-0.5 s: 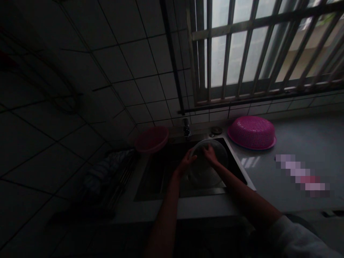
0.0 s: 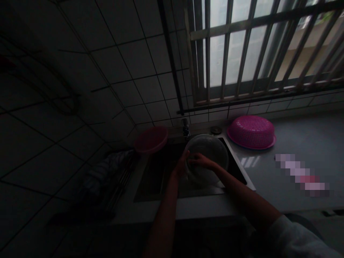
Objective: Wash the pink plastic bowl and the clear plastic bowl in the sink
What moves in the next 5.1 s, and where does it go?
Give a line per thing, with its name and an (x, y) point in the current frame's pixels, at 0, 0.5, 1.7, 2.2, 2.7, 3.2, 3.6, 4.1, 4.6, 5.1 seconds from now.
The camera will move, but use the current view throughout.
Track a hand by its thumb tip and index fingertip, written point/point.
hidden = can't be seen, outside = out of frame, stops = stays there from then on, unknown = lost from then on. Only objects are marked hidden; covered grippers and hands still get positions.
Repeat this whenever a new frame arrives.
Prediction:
dark scrubbing sponge: (191, 158) (194, 152) (190, 157) (194, 152) (190, 160) (191, 165) (194, 153) (192, 155) (202, 148) (198, 151)
right hand: (189, 162)/(188, 158) (194, 151)/(193, 151) (190, 159)/(189, 159) (194, 149)/(193, 150) (187, 163)/(186, 162) (188, 166)/(188, 163) (193, 152)/(192, 151) (192, 156)/(190, 156) (199, 145)/(198, 147) (196, 148)/(195, 149)

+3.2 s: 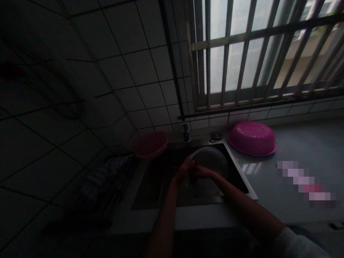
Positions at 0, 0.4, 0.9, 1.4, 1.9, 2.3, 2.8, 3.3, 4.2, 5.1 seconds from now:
dark scrubbing sponge: (191, 171) (195, 158) (192, 161) (203, 154) (199, 157) (194, 161) (191, 170) (191, 169) (203, 152) (194, 167)
left hand: (194, 161)/(195, 154) (195, 162)/(194, 154) (193, 160)/(192, 157) (195, 160)/(194, 155) (196, 163)/(195, 156) (194, 162)/(194, 155) (192, 163)/(193, 155) (191, 161)/(192, 155) (201, 168)/(197, 157) (196, 162)/(196, 156)
right hand: (189, 172)/(189, 168) (194, 158)/(193, 157) (192, 162)/(191, 162) (199, 151)/(199, 152) (197, 154)/(196, 154) (193, 161)/(192, 161) (190, 169)/(189, 166) (191, 172)/(189, 170) (200, 151)/(201, 151) (192, 170)/(190, 168)

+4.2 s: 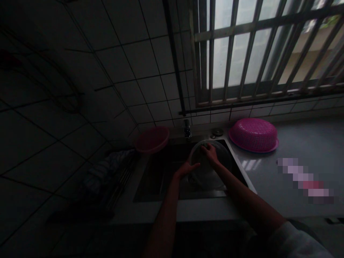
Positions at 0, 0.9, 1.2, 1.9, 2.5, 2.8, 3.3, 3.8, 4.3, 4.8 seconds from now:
dark scrubbing sponge: (203, 148) (194, 162) (196, 156) (195, 155) (196, 156) (195, 153) (194, 154) (192, 166) (192, 164) (194, 171)
left hand: (200, 164)/(197, 152) (196, 157)/(196, 152) (195, 156)/(195, 150) (191, 153)/(195, 151) stops
right hand: (200, 147)/(201, 147) (192, 166)/(190, 163) (194, 160)/(192, 155) (195, 163)/(191, 154) (196, 161)/(193, 155) (196, 157)/(194, 154) (193, 159)/(192, 156) (190, 171)/(188, 167) (192, 165)/(189, 160) (193, 174)/(190, 172)

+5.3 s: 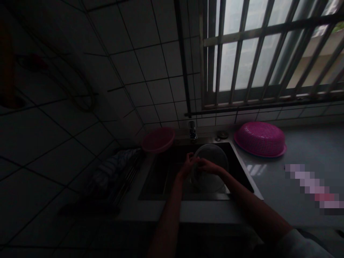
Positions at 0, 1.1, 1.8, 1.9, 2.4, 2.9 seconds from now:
dark scrubbing sponge: (198, 166) (196, 170) (199, 164) (201, 155) (203, 154) (204, 152)
right hand: (198, 168)/(194, 165) (196, 173)/(193, 170) (197, 166)/(194, 161) (200, 158)/(198, 152) (202, 156)/(200, 150) (200, 153)/(200, 146)

